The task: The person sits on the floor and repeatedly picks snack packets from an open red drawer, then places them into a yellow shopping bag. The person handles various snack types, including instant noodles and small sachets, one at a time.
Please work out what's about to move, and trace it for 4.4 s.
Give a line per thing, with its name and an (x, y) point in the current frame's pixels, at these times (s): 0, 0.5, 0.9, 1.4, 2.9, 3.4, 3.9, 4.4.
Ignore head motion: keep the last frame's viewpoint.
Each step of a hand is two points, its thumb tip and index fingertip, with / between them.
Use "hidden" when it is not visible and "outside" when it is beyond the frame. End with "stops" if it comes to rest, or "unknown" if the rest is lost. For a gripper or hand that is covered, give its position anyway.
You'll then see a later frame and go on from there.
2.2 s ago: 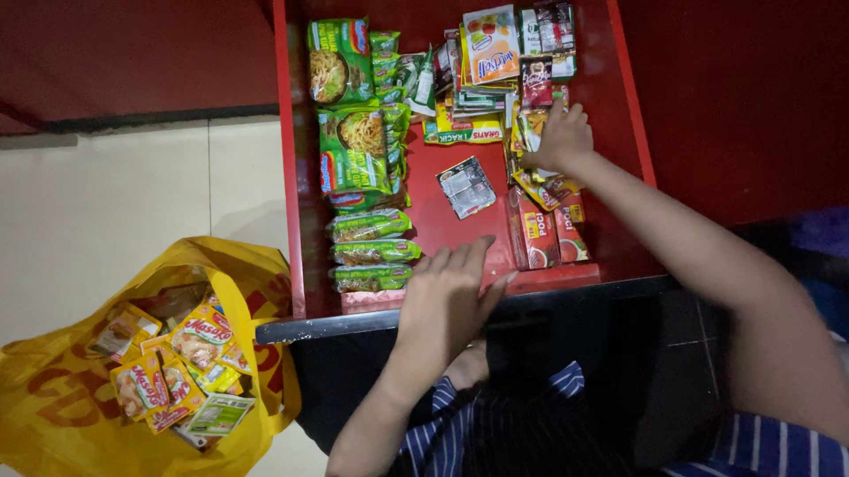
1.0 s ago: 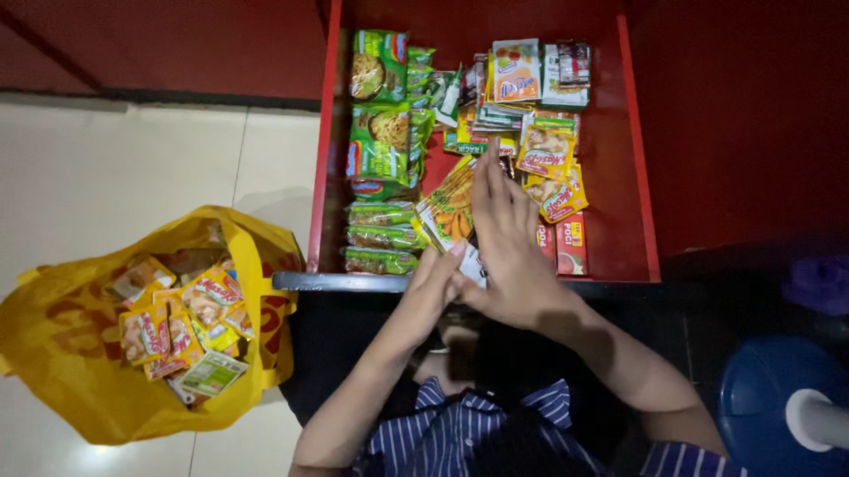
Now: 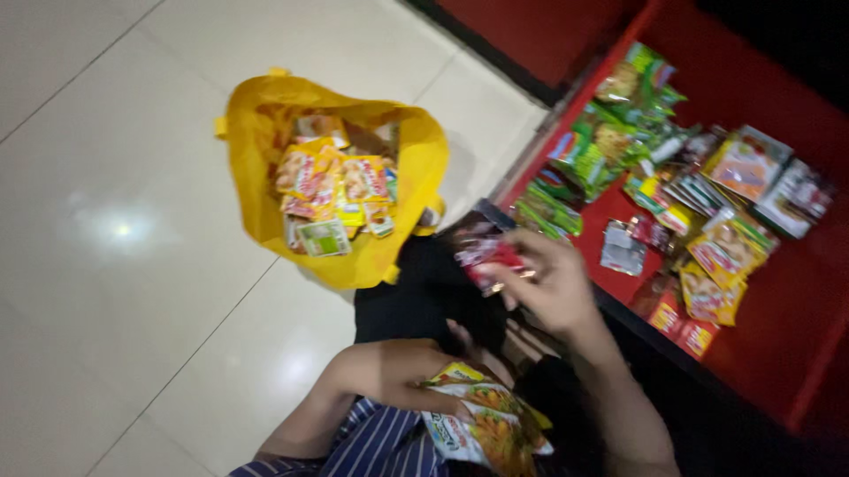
dark red sachet: (487, 257) (293, 163) stops
white Desaku marinade packet: (480, 424) (417, 281) (431, 272) (411, 354) hidden hidden hidden hidden
white Desaku marinade packet: (457, 237) (371, 250) (371, 235) (243, 234) (368, 144) stops
yellow Dancow packet: (409, 247) (340, 266) (334, 253) (209, 268) (315, 255) (375, 271) (335, 225) (335, 225)
left hand: (457, 417)/(486, 395) (387, 278)/(374, 245) (360, 248)/(363, 231) (230, 254)/(219, 243) (266, 249)/(273, 238) (268, 240)/(280, 216) (302, 239)/(298, 220) (406, 269)/(411, 243)
right hand: (492, 269)/(496, 248) (450, 239)/(401, 234) (447, 271)/(441, 249) (422, 338)/(412, 328) (393, 255)/(384, 227) (395, 264)/(386, 250) (387, 265)/(387, 230) (416, 274)/(412, 252)

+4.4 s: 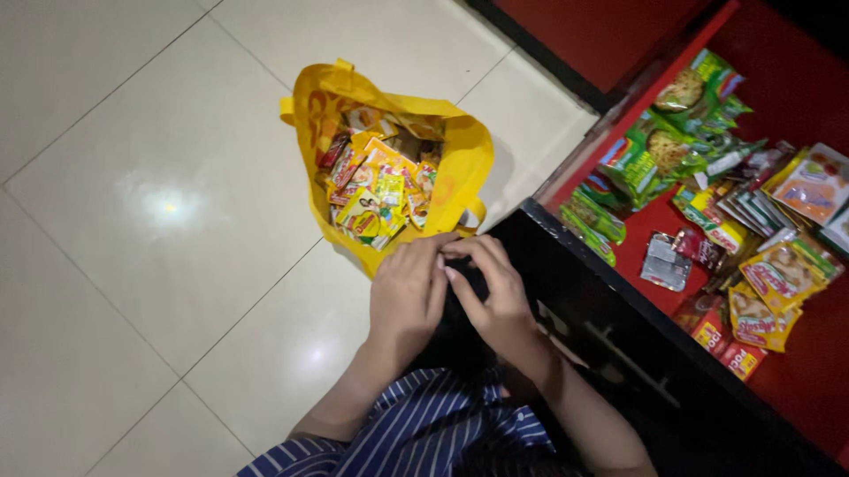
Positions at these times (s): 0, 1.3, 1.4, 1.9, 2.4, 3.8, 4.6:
bunch of yellow Masako sachets: (761, 318) (740, 290) (736, 293) (739, 282) (792, 263) (637, 293) (326, 214)
left hand: (441, 263)/(448, 238) (705, 306)/(686, 302) (706, 306)/(690, 299) (713, 303)/(690, 302) (707, 305)/(686, 302) (634, 288)/(628, 251) (324, 217)/(303, 186)
right hand: (450, 270)/(448, 247) (725, 282)/(773, 299) (715, 284)/(760, 303) (716, 274)/(750, 293) (757, 289)/(759, 289) (649, 301)/(678, 276) (458, 256)/(460, 233)

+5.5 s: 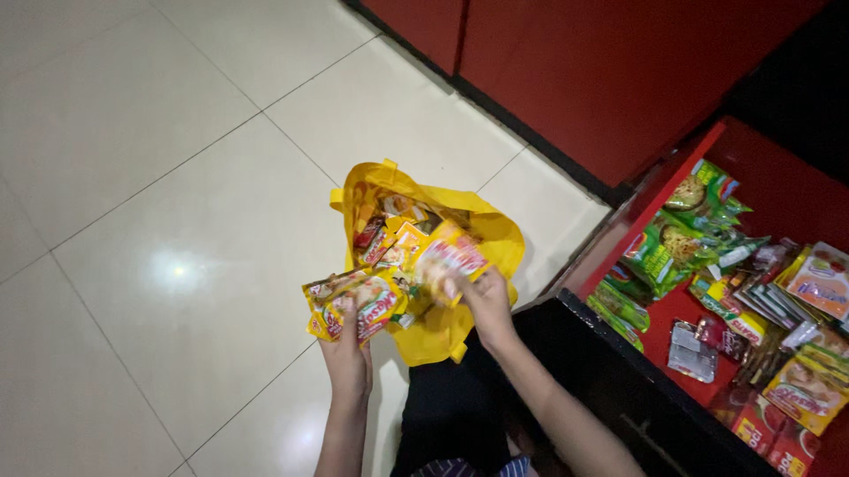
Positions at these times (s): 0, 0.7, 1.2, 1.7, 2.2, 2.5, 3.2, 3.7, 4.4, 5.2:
bunch of yellow Masako sachets: (356, 303) (385, 308) (357, 301) (375, 297) (393, 284) (394, 232) (402, 224) stops
yellow Masako sachet: (448, 262) (450, 242) (450, 242) (450, 242) hidden hidden hidden hidden hidden hidden
yellow Masako sachet: hidden (409, 312) (435, 287) (429, 280) (442, 258) (439, 249) (431, 257) stops
yellow Masako sachet: (808, 392) (808, 392) (808, 392) (808, 392) (808, 392) (808, 392) (808, 392) (808, 392) (808, 392) (828, 397)
left hand: (348, 305)/(341, 285) (393, 306)/(372, 288) (360, 297)/(334, 277) (386, 299)/(374, 280) (381, 267)/(371, 257) (411, 269)/(365, 230) (546, 353)/(509, 279) (743, 430)/(768, 369) (813, 410)/(807, 401) (829, 392)/outside
right hand: (457, 276)/(460, 270) (423, 313)/(421, 292) (438, 283)/(437, 265) (445, 278)/(450, 257) (455, 260)/(456, 241) (444, 255)/(471, 227) (556, 337)/(540, 304) (766, 416)/(775, 389) (751, 424)/(752, 448) (773, 433)/(767, 447)

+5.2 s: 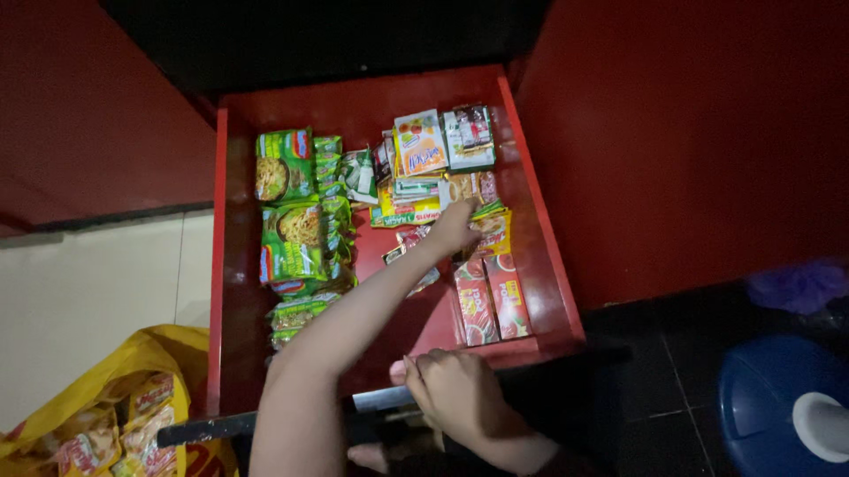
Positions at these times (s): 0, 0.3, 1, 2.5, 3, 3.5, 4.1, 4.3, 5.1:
yellow Masako sachet: (491, 232) (472, 249) (374, 355) outside outside outside (116, 439) (95, 429) (95, 429)
yellow Maggi seasoning sachet: hidden hidden hidden outside outside outside outside outside (161, 420)
left hand: (482, 233)/(478, 207) (458, 244)/(469, 221) (346, 384)/(347, 358) outside outside outside outside outside outside
right hand: (407, 371)/(422, 376) (401, 369)/(416, 378) (393, 378)/(405, 361) outside outside outside outside/(83, 467) outside outside/(95, 461)

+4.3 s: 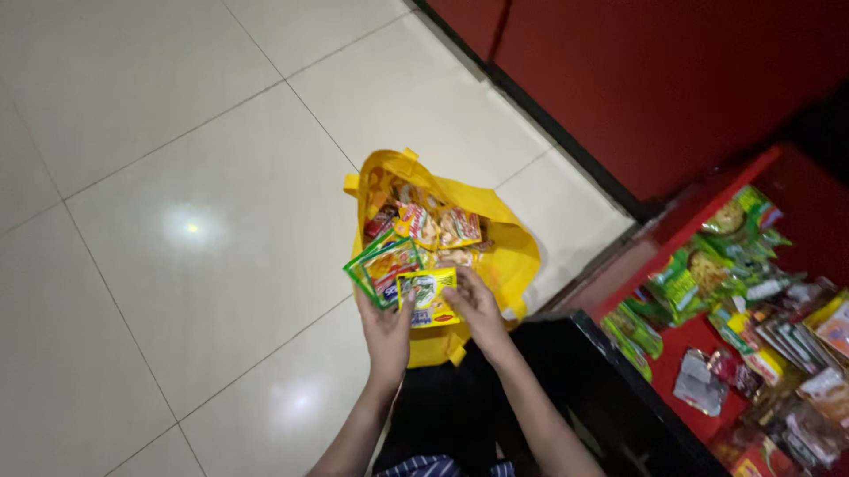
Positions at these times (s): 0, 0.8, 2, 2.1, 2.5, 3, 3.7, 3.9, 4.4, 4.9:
yellow Maggi seasoning sachet: (428, 297) (505, 262) (447, 271) stops
green Marimas sachet: (393, 270) (405, 268) (488, 249) (455, 265) (457, 249) hidden hidden hidden hidden hidden
green Marimas sachet: (363, 266) (364, 263) (372, 271) (377, 270) (404, 284) (463, 255) (451, 240) stops
dark red sachet: (734, 372) (734, 372) (734, 372) (734, 372) (734, 372) (734, 372) (734, 372) (734, 372) (734, 372) (721, 343)
left hand: (412, 297)/(368, 267) (411, 283)/(387, 260) (392, 280)/(391, 272) (395, 280)/(393, 273) (406, 288)/(409, 277) (408, 294)/(406, 279) (476, 330)/(473, 299) (541, 354)/(548, 315) (745, 405)/(759, 388) (750, 403)/(752, 363)
right hand: (445, 293)/(443, 271) (516, 271)/(529, 262) (501, 265)/(501, 257) (473, 277)/(470, 263) (450, 289)/(447, 265) (485, 273)/(491, 260) (478, 313)/(475, 290) (545, 337)/(554, 303) (747, 402)/(763, 377) (720, 356)/(748, 359)

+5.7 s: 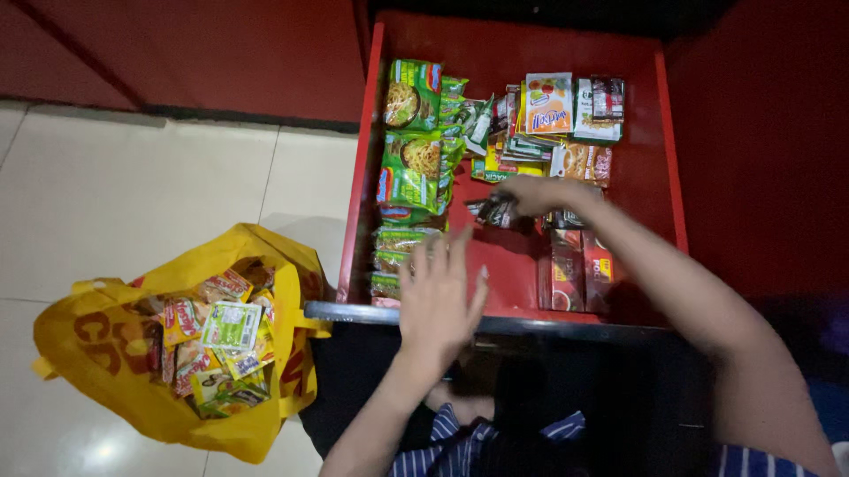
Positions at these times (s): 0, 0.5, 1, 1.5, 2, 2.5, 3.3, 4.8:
black Saori sauce sachet: (520, 209) (521, 288) (507, 349) (512, 345) (493, 373) (488, 372) (380, 377) (203, 361)
silver sachet: (491, 212) (481, 279) (451, 343) (427, 333) (443, 375) (437, 383) (318, 417) outside
dark red sachet: (501, 203) (471, 290) (437, 356) (406, 341) (433, 373) (430, 385) (323, 414) hidden
left hand: (485, 274)/(463, 226) (492, 297)/(480, 286) (467, 350)/(443, 348) (450, 352)/(416, 317) (489, 373)/(466, 366) (475, 361)/(460, 366) (360, 400)/(344, 406) outside/(100, 473)
right hand: (510, 213)/(491, 202) (527, 299)/(504, 281) (502, 371)/(494, 346) (508, 365)/(501, 343) (491, 391)/(489, 368) (483, 379)/(477, 366) (386, 392)/(382, 387) (240, 377)/(248, 347)

